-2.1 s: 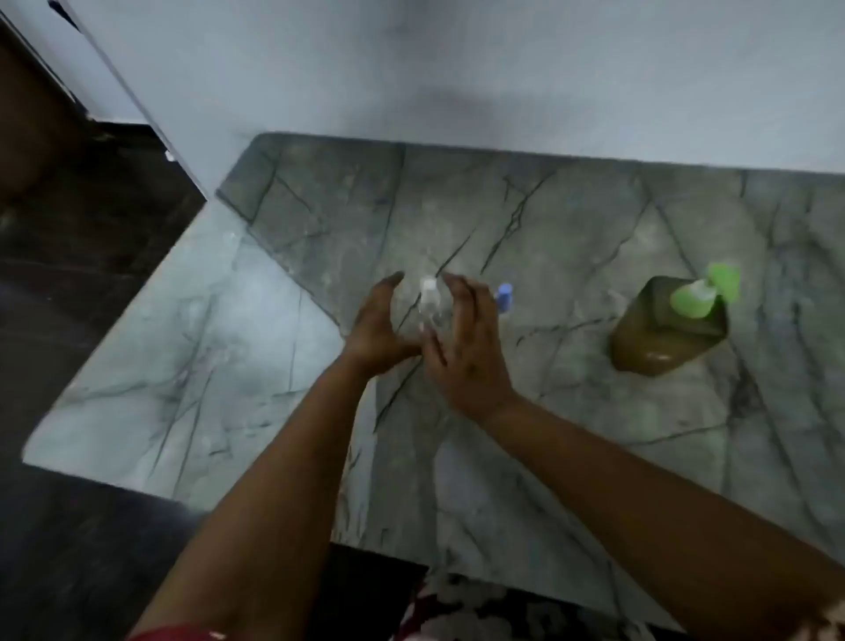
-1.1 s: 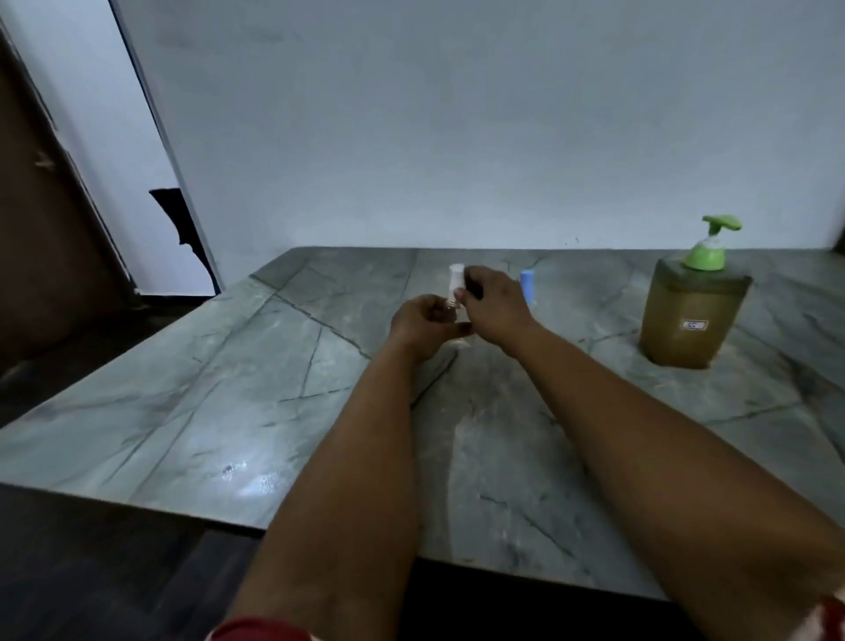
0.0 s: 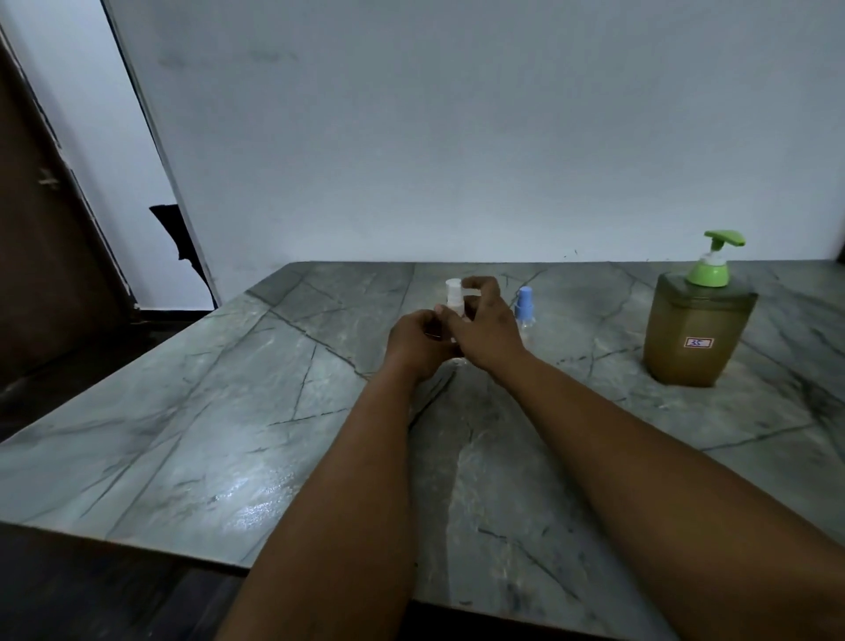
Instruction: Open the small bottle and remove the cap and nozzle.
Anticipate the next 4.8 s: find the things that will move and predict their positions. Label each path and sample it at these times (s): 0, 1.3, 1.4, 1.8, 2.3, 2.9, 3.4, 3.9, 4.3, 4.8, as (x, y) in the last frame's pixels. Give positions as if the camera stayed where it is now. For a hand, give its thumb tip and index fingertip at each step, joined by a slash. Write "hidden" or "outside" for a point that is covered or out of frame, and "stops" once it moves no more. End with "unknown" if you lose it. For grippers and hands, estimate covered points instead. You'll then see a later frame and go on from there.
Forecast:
white spray nozzle with tube: (454, 293) (454, 293) (455, 293) (454, 292) (454, 290) (472, 254) (640, 258) (738, 441) (745, 453) (745, 453)
left hand: (464, 347)/(453, 328) (460, 342)/(452, 329) (463, 345)/(451, 333) (467, 346)/(451, 334) (466, 349)/(451, 337) (473, 353)/(448, 323) (490, 325)/(429, 281) (545, 332)/(482, 269) (544, 333)/(478, 271) (543, 338)/(485, 286)
right hand: (442, 302)/(463, 282) (446, 305)/(463, 283) (452, 305)/(464, 289) (452, 304)/(459, 288) (452, 302)/(459, 287) (462, 265)/(475, 260) (619, 249)/(640, 231) (727, 436)/(743, 429) (772, 386)/(772, 393) (561, 314)/(569, 316)

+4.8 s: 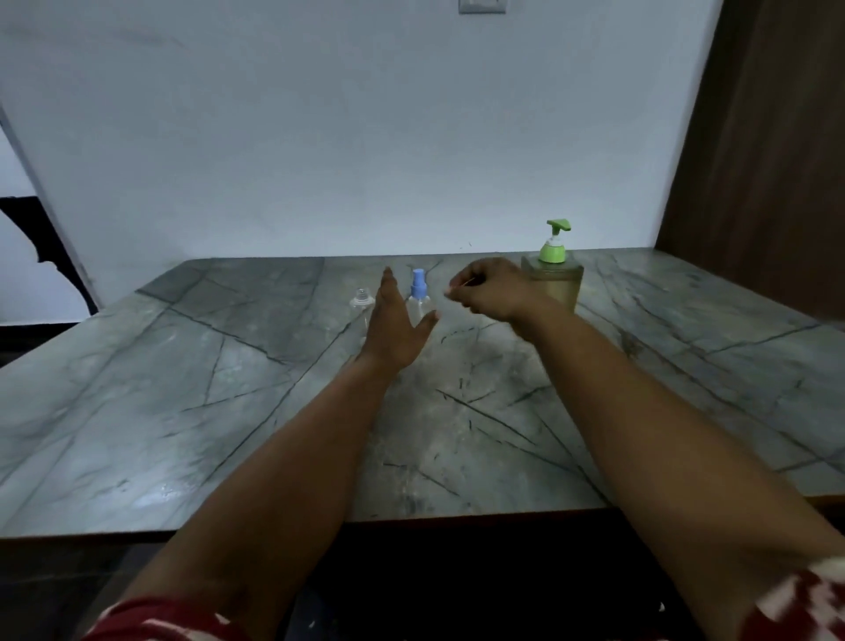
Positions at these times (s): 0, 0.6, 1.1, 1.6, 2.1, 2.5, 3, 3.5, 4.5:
left hand: (436, 313)/(385, 272) (423, 318)/(413, 313) (421, 319)/(412, 313) (426, 321)/(416, 311) (425, 328)/(417, 313) (432, 329)/(421, 301) (425, 322)/(417, 298) stops
right hand: (445, 290)/(453, 292) (413, 285)/(425, 289) (414, 287)/(424, 268) (420, 283)/(427, 277) (421, 286)/(436, 270) (414, 290)/(430, 278) (422, 281)/(428, 272) (421, 284)/(425, 273) (426, 283)/(435, 267)

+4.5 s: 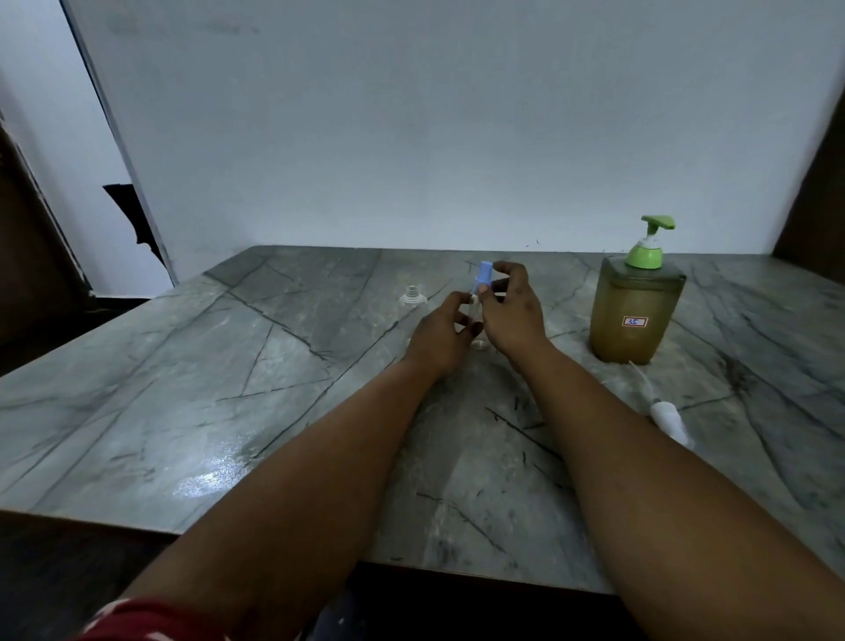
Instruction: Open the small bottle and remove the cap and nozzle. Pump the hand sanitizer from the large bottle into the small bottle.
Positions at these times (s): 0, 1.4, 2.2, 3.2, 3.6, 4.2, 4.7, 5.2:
blue spray nozzle with tube: (483, 275) (481, 275) (483, 274) (618, 214) (751, 353) (703, 415) (690, 421) (690, 421)
left hand: (477, 322)/(472, 294) (479, 321)/(474, 297) (476, 322)/(473, 296) (484, 327)/(471, 305) (493, 332)/(457, 299) (541, 330)/(503, 282) (602, 323)/(565, 274) (630, 320)/(589, 272)
right hand: (485, 282)/(496, 264) (488, 279)/(492, 264) (483, 284)/(488, 275) (598, 213)/(620, 196) (718, 347)/(745, 339) (714, 400)/(743, 382) (747, 364)/(731, 343) (668, 311)/(663, 298)

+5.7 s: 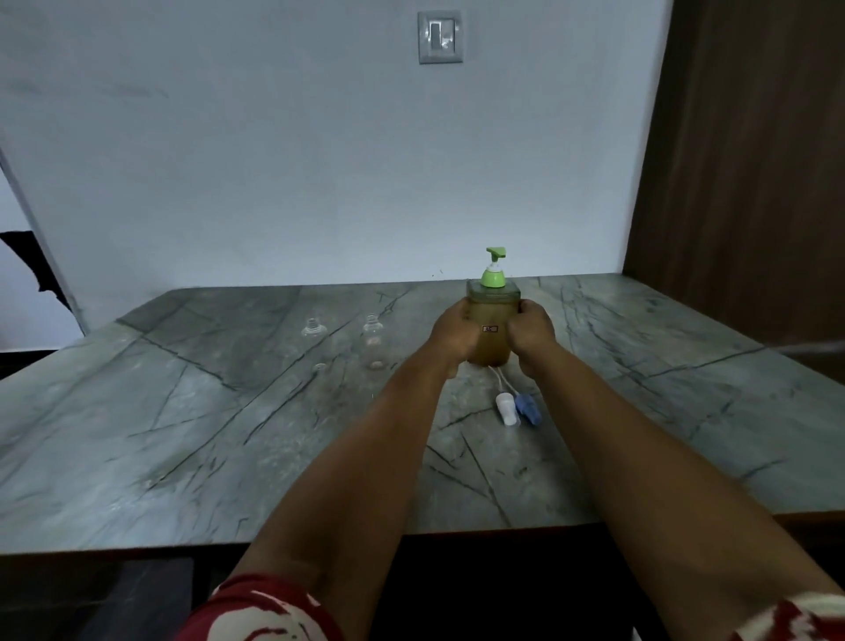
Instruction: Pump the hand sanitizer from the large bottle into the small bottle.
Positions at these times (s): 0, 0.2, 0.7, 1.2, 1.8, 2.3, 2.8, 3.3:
large sanitizer bottle with green pump: (491, 322) (488, 301) (442, 355) (440, 387) (442, 396) (440, 400) (438, 389) (440, 388)
small clear slim bottle: (374, 344) (374, 344) (374, 344) (374, 344) (374, 344) (374, 344) (374, 344) (374, 327)
left hand: (502, 322)/(493, 316) (500, 297)/(492, 293) (428, 367)/(439, 327) (423, 408)/(417, 354) (451, 373)/(420, 327) (446, 379)/(412, 330) (355, 336)/(359, 335) (392, 324)/(364, 317)
right hand: (513, 313)/(506, 310) (506, 290)/(498, 287) (467, 345)/(450, 338) (465, 374)/(463, 344) (428, 288)/(419, 290) (403, 285)/(427, 296) (434, 304)/(420, 305) (439, 277)/(421, 278)

